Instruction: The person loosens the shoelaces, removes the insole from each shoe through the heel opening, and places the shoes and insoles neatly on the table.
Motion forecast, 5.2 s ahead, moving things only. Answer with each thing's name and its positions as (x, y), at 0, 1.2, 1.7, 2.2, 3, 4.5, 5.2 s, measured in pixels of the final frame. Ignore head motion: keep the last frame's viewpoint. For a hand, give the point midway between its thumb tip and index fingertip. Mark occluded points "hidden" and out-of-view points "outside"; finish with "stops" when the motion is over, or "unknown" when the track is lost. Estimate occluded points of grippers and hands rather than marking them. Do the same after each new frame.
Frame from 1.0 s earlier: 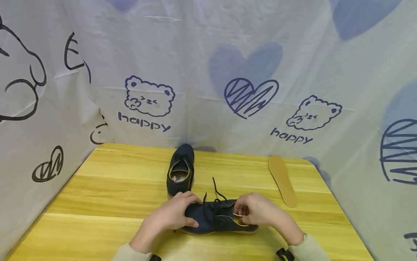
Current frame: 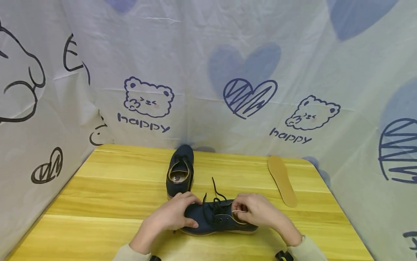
tan insole: (238, 216) (242, 213) (246, 213) (248, 213) (239, 214) (241, 214) (243, 213)
right hand: (232, 208) (233, 202) (243, 202) (245, 200) (240, 218) (245, 217) (249, 216)

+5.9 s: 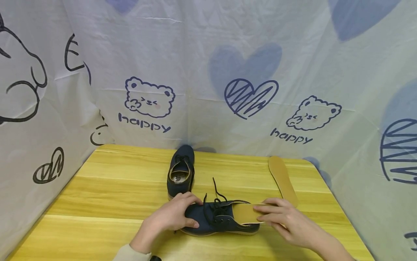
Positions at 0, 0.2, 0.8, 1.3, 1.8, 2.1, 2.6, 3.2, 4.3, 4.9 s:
tan insole: (247, 213) (248, 213) (251, 213) (254, 213) (258, 213) (261, 214) (265, 214) (268, 214) (290, 189) (309, 170)
right hand: (255, 216) (258, 216) (263, 217) (268, 218) (272, 218) (275, 218) (282, 218) (287, 219) (306, 203) (317, 189)

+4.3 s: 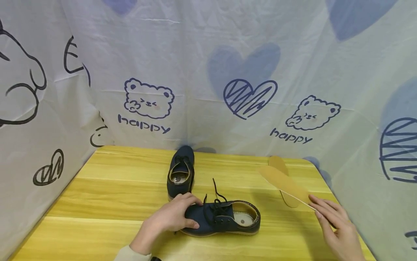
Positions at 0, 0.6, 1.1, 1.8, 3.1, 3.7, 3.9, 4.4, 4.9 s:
tan insole: (290, 188) (308, 170) (315, 170) (311, 177) (306, 181) stops
right hand: (306, 203) (317, 189) (320, 186) (313, 187) (300, 190) (287, 182) (276, 185) (250, 202) (242, 209)

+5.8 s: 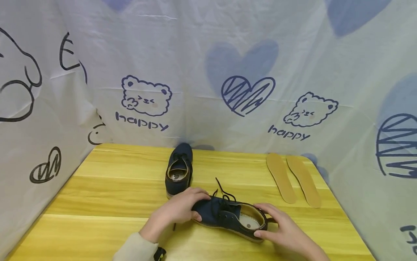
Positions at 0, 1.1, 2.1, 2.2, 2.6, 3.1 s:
navy lace-up shoe: (226, 217) (225, 211) (218, 199) (217, 197) (214, 187) (212, 177)
left hand: (205, 204) (208, 210) (214, 210) (212, 208) (208, 196) (205, 183)
right hand: (250, 212) (243, 215) (226, 206) (225, 204) (222, 195) (219, 184)

